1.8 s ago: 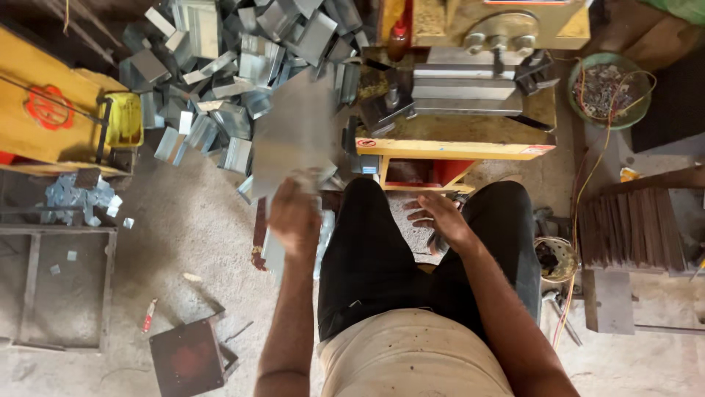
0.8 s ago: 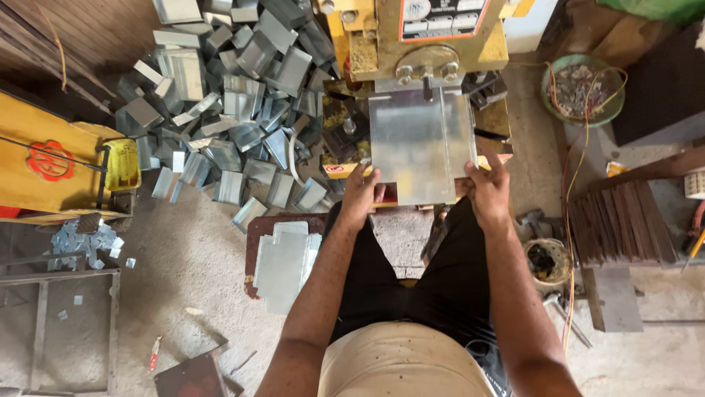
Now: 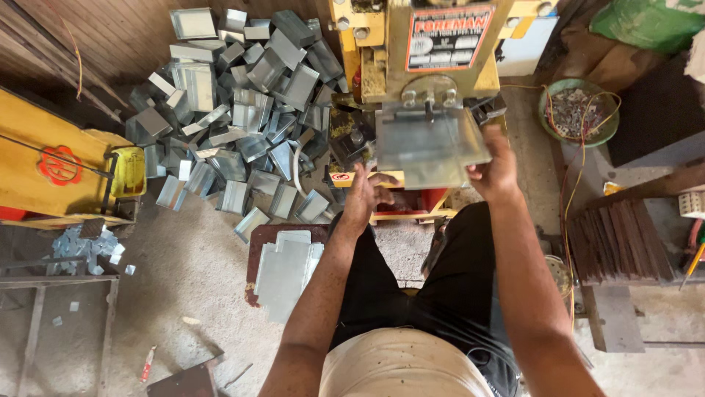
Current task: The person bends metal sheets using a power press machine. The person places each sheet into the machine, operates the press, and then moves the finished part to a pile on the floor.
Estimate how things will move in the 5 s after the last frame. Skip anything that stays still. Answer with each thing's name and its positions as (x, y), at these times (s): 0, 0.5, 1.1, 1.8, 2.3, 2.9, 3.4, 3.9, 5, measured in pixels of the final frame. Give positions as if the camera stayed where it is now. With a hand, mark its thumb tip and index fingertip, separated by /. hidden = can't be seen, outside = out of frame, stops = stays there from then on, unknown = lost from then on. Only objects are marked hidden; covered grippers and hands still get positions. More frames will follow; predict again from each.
notched galvanized metal sheet: (430, 146) (440, 144) (430, 152) (425, 147) (423, 146) (451, 146) (424, 148) stops
left hand: (354, 169)/(375, 161) (417, 200)/(424, 174) (413, 193)/(397, 172) (382, 171)/(377, 166) (359, 165)/(391, 177) (389, 178)/(406, 176) (389, 178)/(380, 171) (381, 188)/(383, 187) (373, 175)/(395, 165)
right hand: (493, 125)/(478, 140) (499, 170)/(478, 166) (458, 229)/(441, 232) (501, 169)/(475, 167) (505, 162)/(475, 164) (498, 168)/(486, 162) (440, 183)/(430, 191) (439, 175)/(427, 182) (464, 165)/(473, 143)

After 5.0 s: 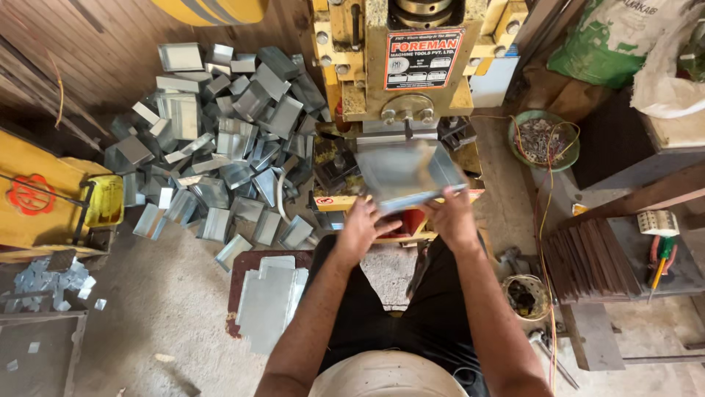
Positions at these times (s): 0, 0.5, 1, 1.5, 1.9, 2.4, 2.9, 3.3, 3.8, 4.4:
notched galvanized metal sheet: (410, 173) (404, 157) (420, 155) (392, 206) (280, 276) hidden hidden hidden hidden hidden
notched galvanized metal sheet: (270, 302) (270, 302) (270, 302) (270, 302) (270, 302) (270, 302) (274, 308) (267, 291) (350, 196) (396, 190)
left hand: (358, 199)/(379, 190) (373, 185)/(365, 181) (388, 179)/(377, 159) (330, 225)/(345, 231) (274, 303)/(274, 304) (163, 214)/(179, 199) (267, 339)/(262, 354) (253, 306)/(241, 313) (360, 255)/(362, 250) (359, 208)/(364, 213)
right hand: (443, 189)/(450, 169) (427, 180)/(444, 161) (443, 170)/(450, 148) (435, 209)/(440, 195) (344, 272)/(340, 265) (381, 258)/(375, 257) (380, 258)/(375, 258) (386, 252)/(381, 253) (417, 229)/(386, 227) (441, 201)/(443, 185)

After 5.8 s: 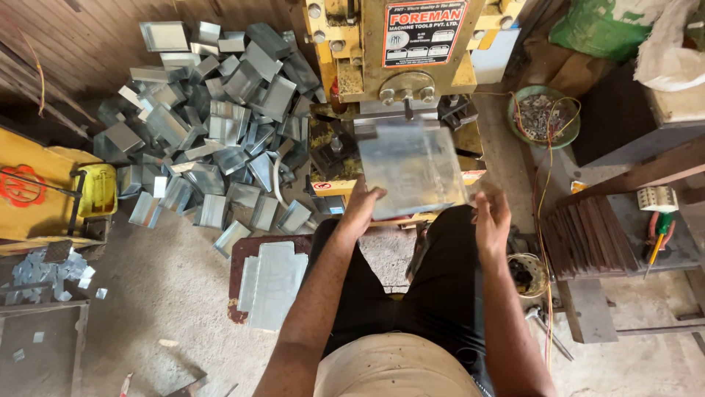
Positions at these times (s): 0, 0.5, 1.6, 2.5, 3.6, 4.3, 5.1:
notched galvanized metal sheet: (410, 168) (409, 148) (440, 148) (414, 127) (415, 140) (407, 134) (383, 214)
left hand: (388, 187)/(374, 162) (371, 181)/(370, 176) (382, 179)/(392, 179) (398, 195)/(403, 200) (390, 181)/(364, 160) (376, 159)/(361, 158) (352, 226)/(348, 232)
right hand: (476, 194)/(474, 185) (487, 163)/(458, 166) (457, 175)/(462, 163) (436, 177)/(424, 176) (426, 182)/(458, 153) (435, 154)/(449, 140) (418, 206)/(425, 192)

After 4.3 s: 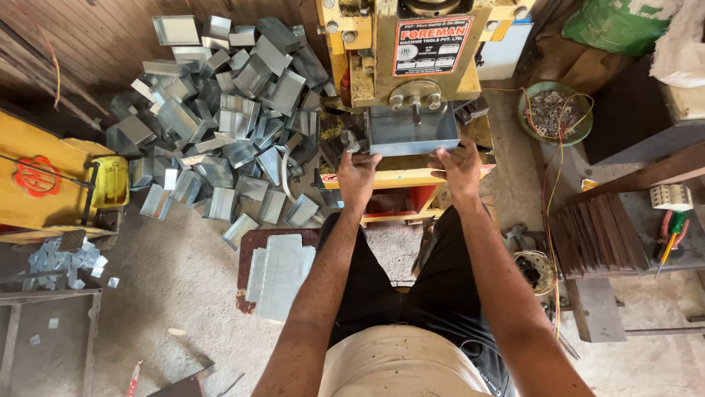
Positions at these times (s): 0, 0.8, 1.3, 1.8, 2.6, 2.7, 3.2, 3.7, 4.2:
notched galvanized metal sheet: (412, 130) (388, 210) (214, 160) hidden hidden hidden hidden hidden hidden
notched galvanized metal sheet: (283, 276) (283, 276) (283, 276) (280, 279) (274, 283) (269, 288) (267, 290) (257, 288) (287, 170)
left hand: (381, 155)/(366, 155) (357, 222)/(353, 228) (248, 233)/(249, 234) (278, 307)/(274, 316) (270, 317)/(261, 328) (257, 320)/(260, 328) (245, 331)/(243, 343) (237, 302)/(215, 311) (309, 219)/(307, 217)
right hand: (440, 150)/(453, 136) (423, 201)/(430, 188) (364, 242)/(354, 242) (372, 232)/(368, 235) (379, 232)/(374, 233) (380, 232)/(374, 234) (382, 229)/(378, 232) (386, 225)/(382, 227) (389, 203)/(375, 206)

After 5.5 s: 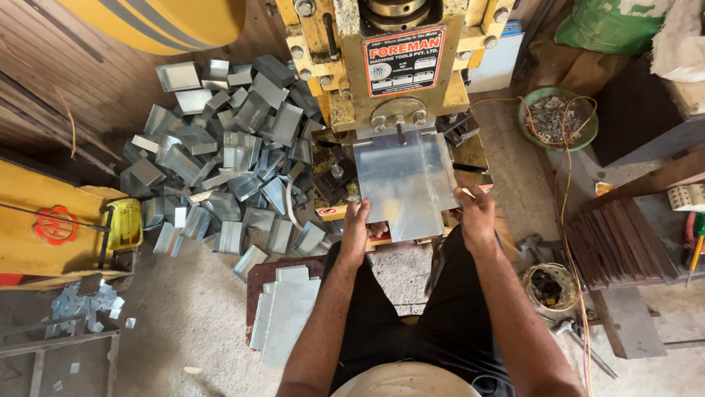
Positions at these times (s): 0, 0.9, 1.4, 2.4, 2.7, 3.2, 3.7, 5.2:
notched galvanized metal sheet: (404, 184) (423, 171) (409, 185) (416, 149) (410, 168) (408, 172) (411, 167) (410, 152)
left hand: (362, 198)/(368, 200) (351, 205)/(378, 193) (386, 211)/(378, 194) (345, 199)/(368, 198) (356, 199)/(387, 196) (385, 199)/(380, 192) (400, 229)/(404, 225) (379, 188)/(374, 185)
right hand: (457, 191)/(456, 176) (465, 171)/(458, 168) (488, 205)/(481, 199) (494, 179)/(461, 183) (458, 167)/(454, 170) (430, 202)/(424, 206) (432, 200)/(425, 202) (432, 175)/(454, 151)

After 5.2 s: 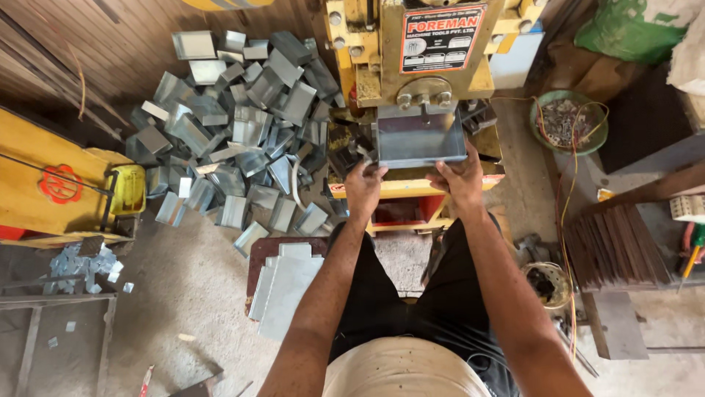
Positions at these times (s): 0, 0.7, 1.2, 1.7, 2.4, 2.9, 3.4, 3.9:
notched galvanized metal sheet: (420, 140) (424, 178) (318, 247) hidden hidden hidden hidden hidden
notched galvanized metal sheet: (287, 291) (287, 291) (287, 291) (287, 291) (276, 291) (335, 183) (416, 173) (413, 173)
left hand: (385, 173)/(380, 170) (391, 197)/(373, 176) (306, 273)/(295, 261) (214, 233)/(220, 226) (257, 297)/(251, 303) (344, 231)/(342, 224) (386, 199)/(364, 178) (370, 191)/(375, 191)
right hand: (439, 165)/(462, 143) (476, 171)/(463, 170) (368, 249)/(361, 236) (383, 249)/(380, 247) (389, 245)/(385, 245) (415, 213)/(394, 217) (451, 198)/(447, 185) (458, 184)/(461, 165)

